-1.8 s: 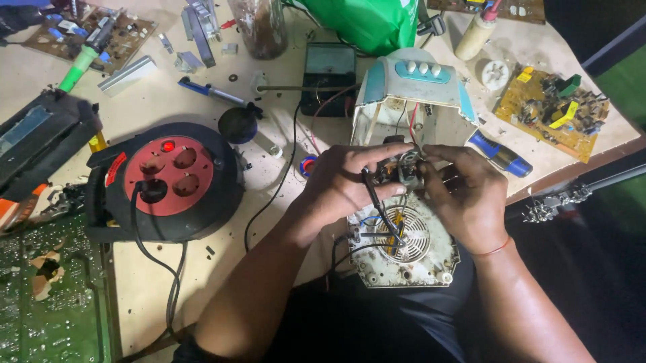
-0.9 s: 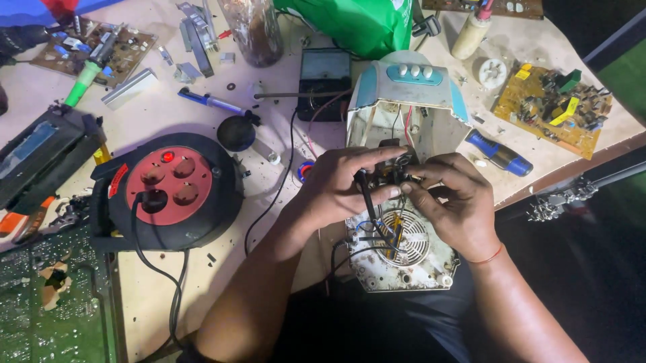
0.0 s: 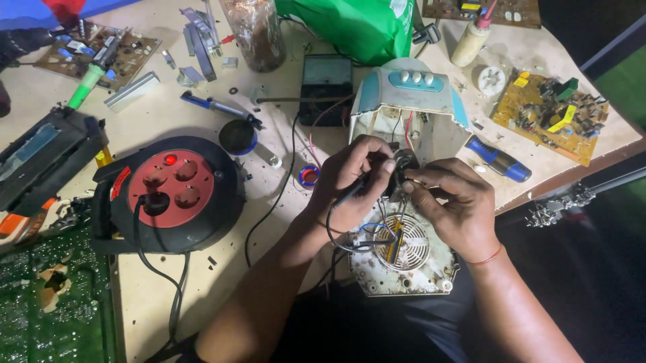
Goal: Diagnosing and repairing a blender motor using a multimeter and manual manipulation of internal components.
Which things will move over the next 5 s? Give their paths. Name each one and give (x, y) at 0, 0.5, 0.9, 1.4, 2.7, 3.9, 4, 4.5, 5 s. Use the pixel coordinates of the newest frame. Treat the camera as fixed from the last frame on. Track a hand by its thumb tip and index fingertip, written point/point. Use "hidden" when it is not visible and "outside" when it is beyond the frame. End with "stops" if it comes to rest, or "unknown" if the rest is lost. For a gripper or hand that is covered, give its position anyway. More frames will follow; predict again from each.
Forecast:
black multimeter probe: (352, 189) (363, 188) (368, 178) (364, 174) (376, 195) (375, 204) (375, 203) (369, 198) (368, 183)
left hand: (393, 167)/(389, 154) (400, 178)/(402, 165) (397, 182)/(399, 166) (396, 180)/(396, 165) (398, 178)/(406, 165) (399, 181)/(404, 171) (400, 181)/(406, 172) (399, 180)/(404, 168) (402, 179)/(403, 167)
right hand: (408, 182)/(410, 171) (413, 182)/(412, 172) (413, 181)/(417, 169) (409, 183)/(416, 170) (405, 182)/(411, 164) (417, 183)/(408, 176) stops

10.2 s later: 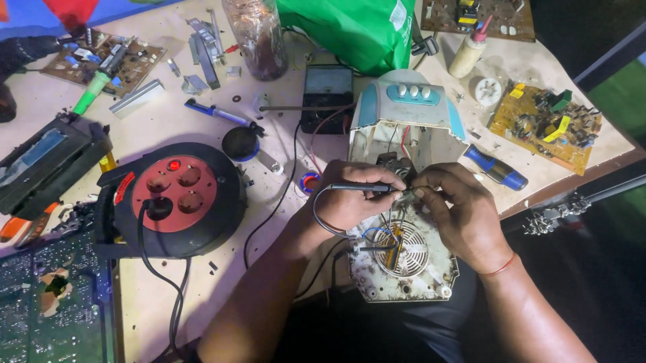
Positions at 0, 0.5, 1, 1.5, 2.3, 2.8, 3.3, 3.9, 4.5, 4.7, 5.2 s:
black multimeter probe: (364, 188) (365, 186) (362, 182) (364, 184) (366, 184) (358, 175) (353, 173) (356, 172) stops
left hand: (395, 193)/(400, 186) (396, 191)/(400, 183) (393, 190)/(397, 180) (395, 191)/(398, 183) (395, 193)/(400, 186) (393, 182)/(394, 171) (385, 173)/(387, 163) (386, 176)/(388, 166) (387, 175)/(388, 165) (388, 173)/(390, 165) (389, 179)/(393, 169)
right hand: (418, 188)/(418, 184) (413, 190)/(413, 181) (419, 188)/(419, 176) (416, 188)/(415, 177) (417, 192)/(417, 176) (409, 191)/(409, 171) (414, 178)/(408, 161) (417, 169)/(410, 161) (406, 202)/(417, 195) (406, 202)/(417, 202) (415, 200)/(417, 212)

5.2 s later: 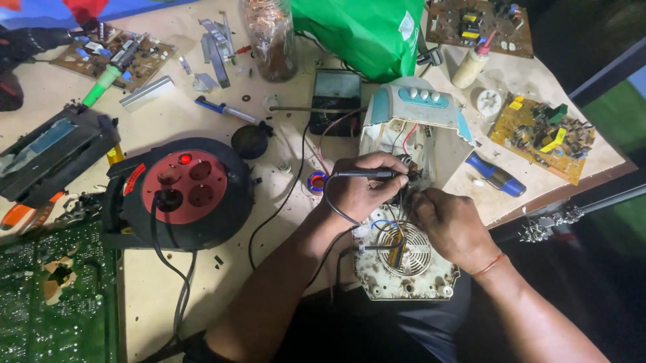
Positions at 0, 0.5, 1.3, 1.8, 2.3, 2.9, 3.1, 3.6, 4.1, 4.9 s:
black multimeter probe: (368, 173) (368, 173) (376, 173) (320, 211) (292, 227) (273, 218) stops
blender motor: (410, 175) (410, 175) (404, 180) (393, 178) stops
white vented blender base plate: (406, 253) (406, 253) (406, 253) (406, 253) (406, 253) (406, 253) (406, 253) (407, 254) (407, 255) (380, 259)
left hand: (399, 179)/(403, 170) (399, 177)/(402, 168) (402, 174)/(405, 164) (327, 199)/(326, 196) (263, 222)/(281, 197) (252, 192)/(280, 175) (289, 194)/(316, 172) (380, 302)/(392, 287) (381, 305)/(389, 294) (347, 289)/(355, 286)
right hand: (421, 202)/(422, 214) (420, 198)/(423, 210) (414, 196)/(417, 201) (413, 201)/(420, 200) (441, 193)/(451, 203) (479, 185)/(487, 200) (477, 205)/(483, 209) (431, 220)/(430, 199) (415, 225)/(406, 223) (475, 192)/(474, 182)

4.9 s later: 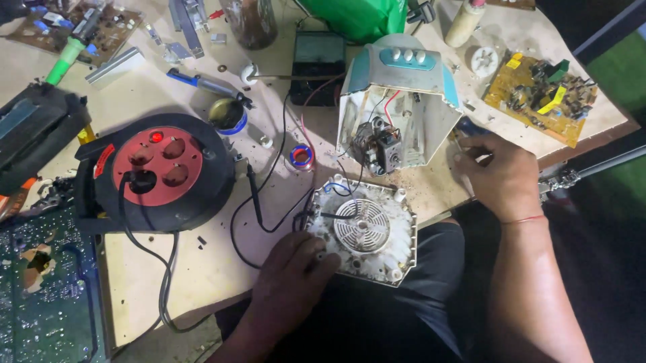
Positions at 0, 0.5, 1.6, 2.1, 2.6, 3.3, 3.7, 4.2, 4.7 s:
blender motor: (376, 147) (376, 147) (376, 147) (377, 143) (416, 139) (429, 136) (423, 137) (422, 142) (402, 141)
white and teal blender housing: (401, 95) (401, 95) (401, 95) (401, 93) (419, 84) (413, 95) (406, 96) (410, 91) (397, 72)
white vented blender base plate: (361, 230) (349, 225) (336, 241) stops
left hand: (327, 261)/(334, 258) (307, 267)/(318, 253) (321, 156)/(316, 112) (351, 112)/(339, 37) (372, 70)/(378, 31) (383, 116)/(351, 39) (357, 134)/(361, 92) (348, 146)/(351, 136) (355, 146)/(363, 135)
right hand: (462, 157)/(462, 146) (447, 160)/(452, 152) (377, 177)/(399, 121) (358, 167)/(380, 120) (394, 167)/(418, 115) (404, 163)/(435, 114) (398, 162)/(433, 115) (400, 170)/(429, 120) (387, 170)/(411, 117)

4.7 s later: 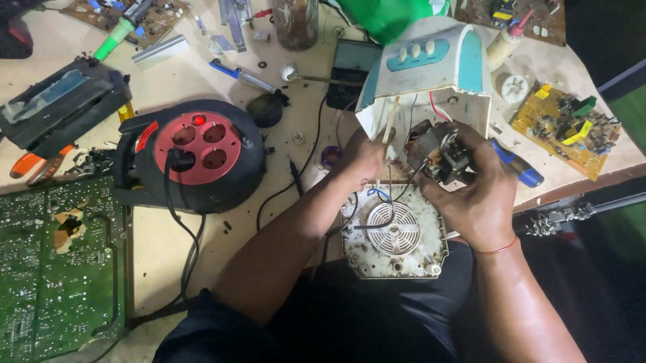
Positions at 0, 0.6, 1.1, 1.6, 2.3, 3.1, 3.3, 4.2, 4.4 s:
blender motor: (438, 152) (432, 156) (427, 157) (437, 160) (457, 162) (476, 137) (476, 126) (461, 91) (458, 87)
white and teal blender housing: (428, 89) (426, 93) (424, 96) (443, 92) (446, 91) (460, 97) (461, 93) (452, 77) (448, 73)
left hand: (380, 155)/(387, 145) (376, 153)/(386, 151) (386, 147)/(394, 145) (392, 128)/(388, 132) (385, 134)/(381, 75) (395, 127)/(391, 68) (398, 123)/(392, 65) (408, 113)/(387, 60) (407, 111)/(381, 62)
right hand: (425, 177)/(455, 130) (419, 183)/(447, 132) (414, 185)/(443, 134) (419, 181)/(452, 134) (431, 179)/(472, 147) (457, 161)/(491, 111) (460, 152)/(489, 95) (451, 125)/(460, 60) (452, 118)/(453, 55)

